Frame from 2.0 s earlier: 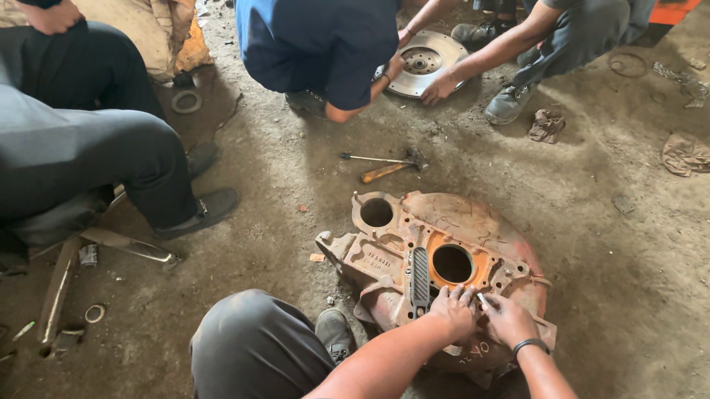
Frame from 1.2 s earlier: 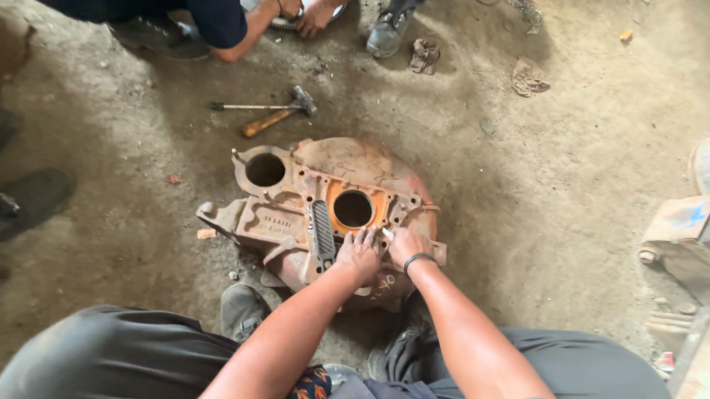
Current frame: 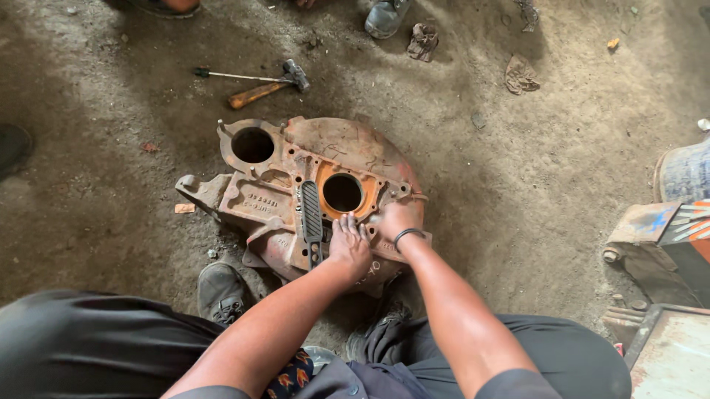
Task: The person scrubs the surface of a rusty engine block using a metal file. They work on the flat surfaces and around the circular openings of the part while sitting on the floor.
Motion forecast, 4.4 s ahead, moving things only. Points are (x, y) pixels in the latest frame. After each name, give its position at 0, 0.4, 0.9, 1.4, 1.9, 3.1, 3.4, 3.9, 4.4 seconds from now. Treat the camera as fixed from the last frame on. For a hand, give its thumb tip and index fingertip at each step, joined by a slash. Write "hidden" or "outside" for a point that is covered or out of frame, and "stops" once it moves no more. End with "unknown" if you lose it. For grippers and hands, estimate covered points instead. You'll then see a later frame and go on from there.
small pale abrasive scraper piece: hidden (385, 212) (376, 219) (387, 208) (383, 206) (387, 184) stops
left hand: (364, 249)/(360, 221) (369, 256)/(361, 228) (371, 260)/(363, 251) (370, 261)/(362, 248) (363, 261)/(346, 210) stops
right hand: (380, 217)/(386, 220) (388, 216)/(389, 214) (375, 218)/(387, 219) (391, 216)/(388, 213) (388, 209)/(389, 207) (397, 179)/(400, 174) (383, 187)/(386, 184) (393, 179)/(401, 177) (389, 186)/(397, 175)

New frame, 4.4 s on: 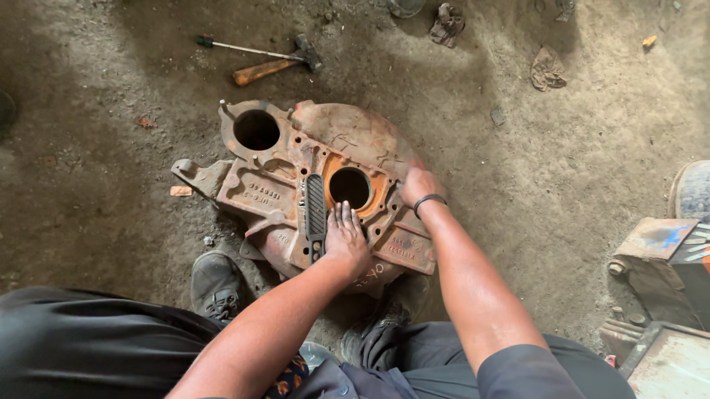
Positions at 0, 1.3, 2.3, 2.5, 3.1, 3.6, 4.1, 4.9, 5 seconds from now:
small pale abrasive scraper piece: (398, 185) (399, 184) (399, 199) (391, 209) (386, 202) (388, 205) (387, 206) (390, 198) (388, 199)
left hand: (364, 244)/(352, 208) (365, 247)/(349, 210) (367, 249)/(349, 210) (365, 264)/(352, 213) (368, 265)/(354, 210) (370, 265)/(355, 210) (367, 265)/(351, 212) (367, 270)/(351, 212) (366, 271)/(351, 214)
right hand: (400, 190)/(410, 178) (412, 186)/(404, 184) (399, 207)/(402, 201) (394, 218)/(395, 206) (385, 205)/(386, 198) (383, 203)/(386, 203) (386, 211)/(385, 205) (393, 200)/(392, 196) (391, 203)/(388, 197)

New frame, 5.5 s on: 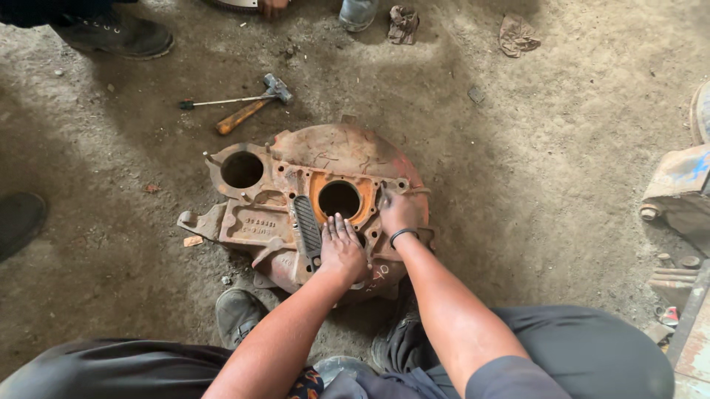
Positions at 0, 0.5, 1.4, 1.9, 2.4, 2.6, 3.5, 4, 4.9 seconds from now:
small pale abrasive scraper piece: (384, 193) (377, 201) (381, 191) (374, 201) (377, 198) (373, 202) (384, 193) (391, 188) (397, 176)
left hand: (367, 256)/(342, 218) (369, 261)/(342, 217) (370, 263)/(343, 221) (366, 254)/(340, 219) (360, 269)/(337, 222) (361, 266)/(337, 220) (377, 264)/(346, 221) (374, 251)/(349, 219) (372, 251)/(349, 218)
right hand: (383, 198)/(381, 190) (379, 206)/(376, 200) (379, 197)/(377, 188) (374, 206)/(373, 199) (375, 198)/(374, 191) (374, 202)/(373, 194) (387, 196)/(385, 193) (393, 190)/(392, 186) (404, 184)/(395, 176)

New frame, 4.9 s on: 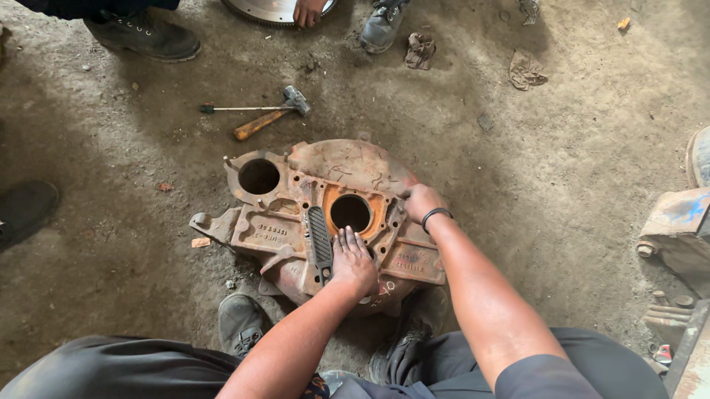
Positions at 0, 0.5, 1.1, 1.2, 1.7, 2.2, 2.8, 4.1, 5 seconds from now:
left hand: (376, 267)/(355, 232) (379, 274)/(357, 233) (378, 284)/(356, 233) (383, 283)/(358, 235) (377, 264)/(357, 232) (375, 257)/(354, 227) (373, 265)/(352, 231) (379, 278)/(354, 231) (379, 269)/(356, 231)
right hand: (410, 203)/(401, 195) (406, 207)/(409, 205) (406, 202)/(408, 202) (411, 195)/(414, 197) (409, 194)/(410, 197) (412, 198)/(413, 201) (412, 192)/(405, 193) (397, 211)/(399, 214) (394, 217)/(396, 221)

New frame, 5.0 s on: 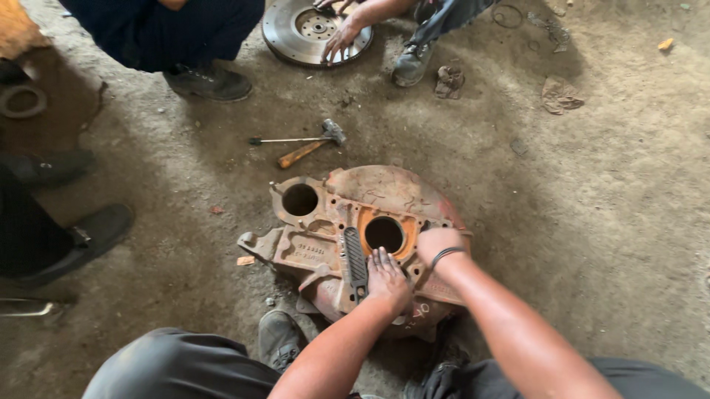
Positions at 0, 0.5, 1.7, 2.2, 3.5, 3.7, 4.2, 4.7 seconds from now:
left hand: (410, 293)/(388, 253) (410, 306)/(385, 254) (404, 306)/(384, 255) (405, 278)/(383, 249) (400, 280)/(379, 247) (400, 288)/(378, 246) (397, 295)/(379, 247) (401, 296)/(380, 248)
right hand: (426, 241)/(429, 245) (442, 229)/(441, 230) (429, 237)/(432, 234) (424, 237)/(422, 231) (415, 235)/(415, 233) (422, 223)/(424, 221) (416, 243)/(417, 243) (423, 228)/(420, 225)

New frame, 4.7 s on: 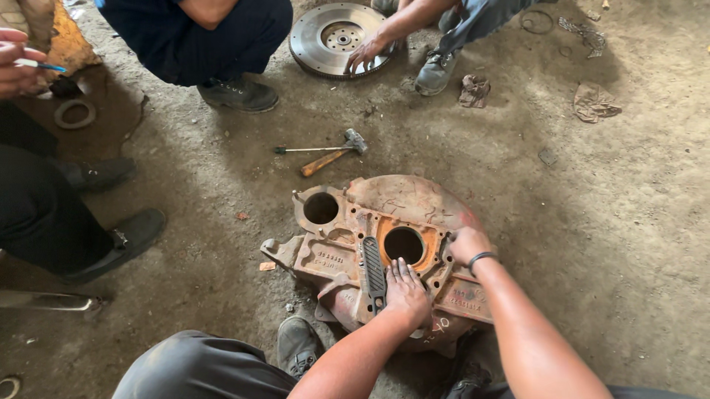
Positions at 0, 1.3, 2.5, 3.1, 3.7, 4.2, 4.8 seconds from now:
small pale abrasive scraper piece: (451, 237) (447, 251) (432, 276) (448, 265) (447, 256) (447, 254) (428, 280)
left hand: (430, 319)/(408, 267) (428, 298)/(408, 269) (435, 325)/(410, 269) (431, 316)/(409, 268) (433, 311)/(409, 265) (429, 322)/(406, 264) (430, 309)/(408, 264)
right hand: (454, 246)/(451, 243) (448, 267)/(443, 263) (441, 277)/(440, 276) (451, 271)/(447, 263) (454, 266)/(445, 258) (454, 261)/(449, 251) (439, 279)/(433, 271)

